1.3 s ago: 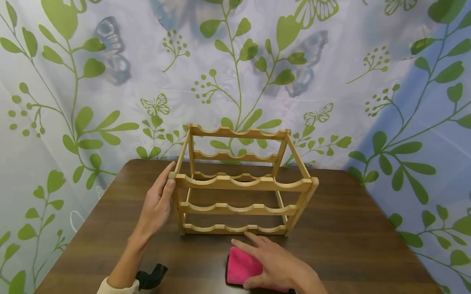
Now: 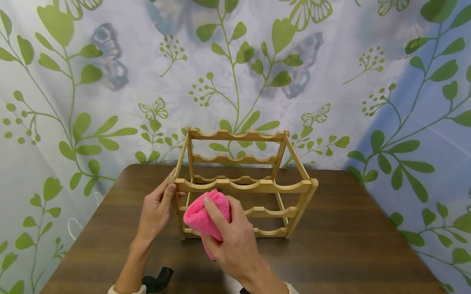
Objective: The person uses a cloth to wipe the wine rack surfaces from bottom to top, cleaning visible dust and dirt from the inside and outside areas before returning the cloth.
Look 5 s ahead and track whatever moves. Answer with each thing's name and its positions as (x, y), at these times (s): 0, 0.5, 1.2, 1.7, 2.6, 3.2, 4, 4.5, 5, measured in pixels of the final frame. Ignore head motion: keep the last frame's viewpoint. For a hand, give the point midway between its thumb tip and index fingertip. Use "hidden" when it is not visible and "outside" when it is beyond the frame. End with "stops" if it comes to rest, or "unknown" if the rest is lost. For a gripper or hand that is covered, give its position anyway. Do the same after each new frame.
pink cloth with black trim: (207, 216) (192, 181) (189, 180) (202, 182) (267, 181) (265, 185) (256, 186) (193, 213) (192, 217)
right hand: (206, 217) (183, 183) (183, 184) (206, 184) (280, 177) (267, 186) (248, 188) (184, 219) (181, 226)

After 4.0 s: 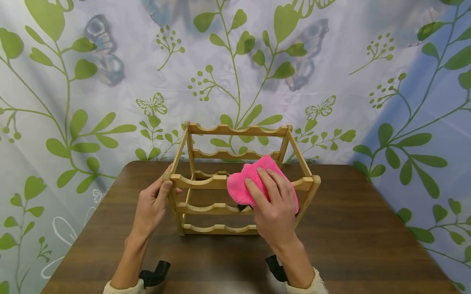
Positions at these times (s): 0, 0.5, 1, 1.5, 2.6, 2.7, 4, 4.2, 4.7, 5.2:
pink cloth with black trim: (258, 185) (192, 213) (192, 216) (200, 210) (242, 210) (247, 211) (275, 216) (273, 215) (250, 220) (200, 233)
right hand: (249, 187) (183, 220) (181, 226) (185, 205) (236, 209) (243, 208) (268, 215) (263, 215) (236, 221) (191, 229)

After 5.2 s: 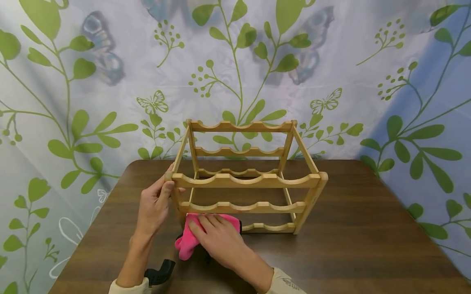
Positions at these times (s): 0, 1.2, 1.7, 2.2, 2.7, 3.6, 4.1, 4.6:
pink cloth with black trim: (204, 233) (233, 232) (264, 233) (271, 233) (244, 233) (306, 196) (307, 197) (301, 212)
left hand: (175, 174) (176, 174) (175, 174) (176, 174) (175, 174) (172, 174) (172, 175) (199, 182)
right hand: (195, 229) (228, 229) (259, 229) (267, 229) (251, 232) (321, 184) (317, 187) (313, 198)

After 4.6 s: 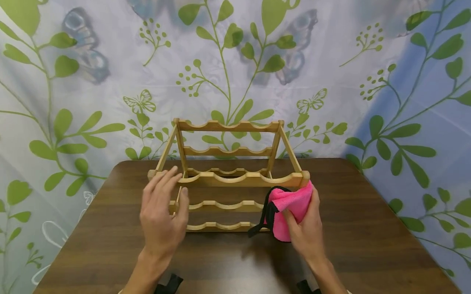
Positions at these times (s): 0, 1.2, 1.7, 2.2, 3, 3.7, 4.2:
wooden wine rack: (229, 177) (228, 177) (227, 177) (222, 180) (219, 185) (228, 188) (234, 188)
pink cloth with black trim: (287, 208) (282, 223) (333, 196) (318, 195) (296, 193) (300, 180) (303, 181)
left hand: (185, 180) (264, 176) (260, 179) (255, 184) (237, 191) (221, 195) (213, 192)
right hand: (298, 194) (294, 214) (338, 191) unknown

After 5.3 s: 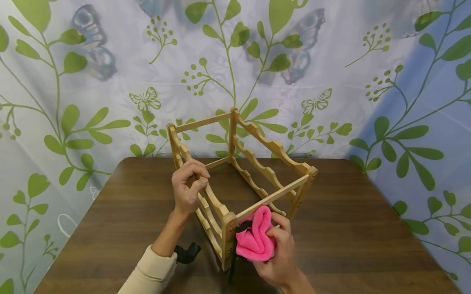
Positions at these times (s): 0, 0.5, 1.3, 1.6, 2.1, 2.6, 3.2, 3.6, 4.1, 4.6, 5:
wooden wine rack: (240, 185) (239, 184) (240, 183) (241, 184) (244, 184) (250, 185) (258, 187) (257, 186) stops
pink cloth with black trim: (255, 236) (245, 236) (255, 243) (256, 243) (269, 238) (275, 243) (269, 250) (263, 251) (236, 249) (252, 169) (266, 138)
left hand: (208, 179) (210, 175) (234, 205) (241, 212) (238, 216) (230, 213) (217, 205) (213, 203) stops
right hand: (259, 239) (253, 239) (239, 254) (242, 252) (255, 246) (267, 246) (264, 252) (256, 253) (231, 252) (255, 161) (280, 130)

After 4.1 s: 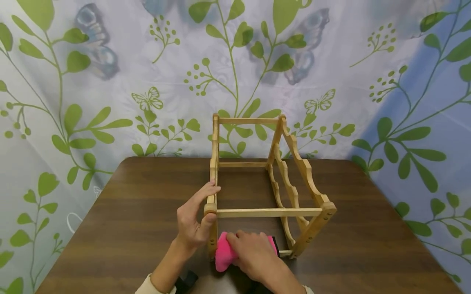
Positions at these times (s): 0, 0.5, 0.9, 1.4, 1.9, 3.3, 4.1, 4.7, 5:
pink cloth with black trim: (239, 250) (255, 170) (270, 139) (267, 131) (258, 129) (249, 133) (259, 152) (255, 159) (251, 160)
right hand: (234, 253) (258, 163) (283, 131) (281, 127) (268, 120) (258, 126) (268, 150) (264, 159) (259, 160)

